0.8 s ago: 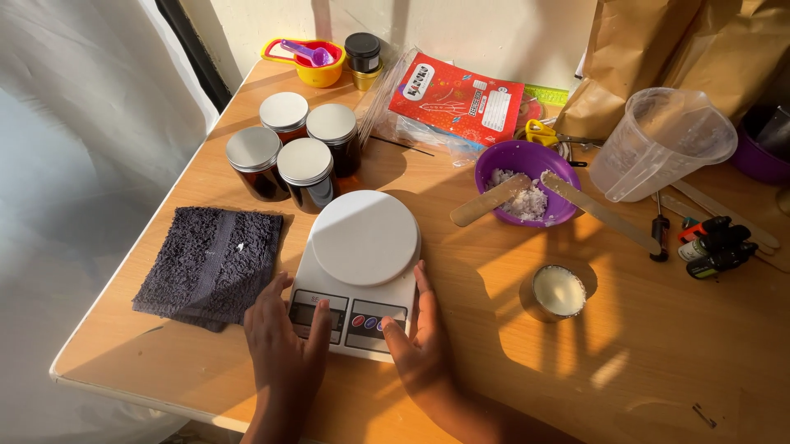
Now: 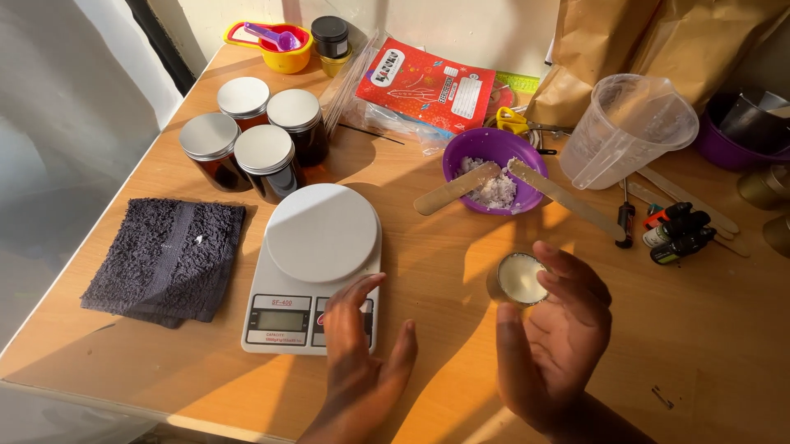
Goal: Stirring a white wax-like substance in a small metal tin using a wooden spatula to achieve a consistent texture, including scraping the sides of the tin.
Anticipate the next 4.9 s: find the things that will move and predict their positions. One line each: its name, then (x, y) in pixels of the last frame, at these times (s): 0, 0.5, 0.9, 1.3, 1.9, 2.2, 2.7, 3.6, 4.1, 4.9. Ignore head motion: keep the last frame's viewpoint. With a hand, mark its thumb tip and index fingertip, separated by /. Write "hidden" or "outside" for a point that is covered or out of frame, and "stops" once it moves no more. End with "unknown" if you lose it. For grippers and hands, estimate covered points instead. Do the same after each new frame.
long wooden spatula: (567, 199) (567, 199) (567, 199) (567, 199) (575, 203) (616, 217) (564, 224) (580, 218) (570, 223) (561, 218)
left hand: (405, 326)/(379, 281) (526, 311)/(486, 213) (531, 327)/(490, 241) (522, 314)/(502, 254) (520, 330)/(509, 255) (516, 322)/(499, 270) (515, 316)/(496, 262) (516, 314)/(503, 263) stops
right hand: (512, 309)/(549, 283) (657, 231)/(695, 217) (618, 232)/(608, 214) (599, 229)/(585, 225) (612, 209)/(597, 218) (665, 212)/(642, 211) (619, 178)/(601, 192) (628, 190)/(616, 201) (617, 194)/(603, 203) (606, 165)/(587, 181)

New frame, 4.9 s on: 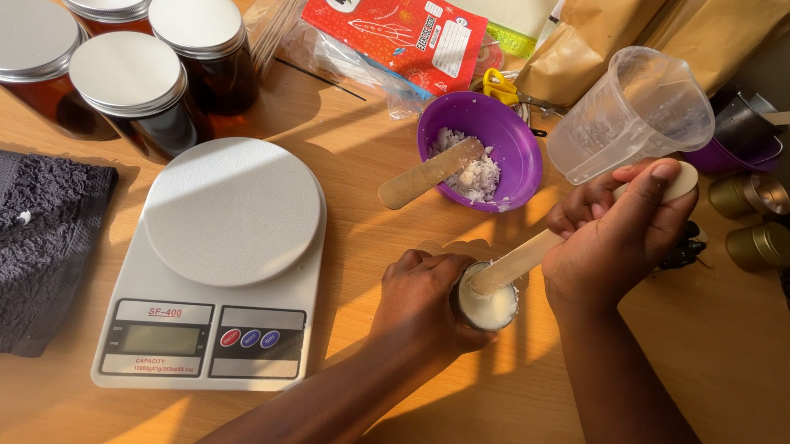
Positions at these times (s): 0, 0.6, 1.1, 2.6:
long wooden spatula: (583, 232) (607, 228) (643, 252) (611, 121)
left hand: (488, 341)/(487, 273) (493, 352)/(471, 252) (492, 349)/(468, 253) (413, 180)/(395, 161)
right hand: (671, 166)/(626, 184) (713, 155)/(669, 181) (761, 201)/(747, 222) (724, 110)/(717, 125)

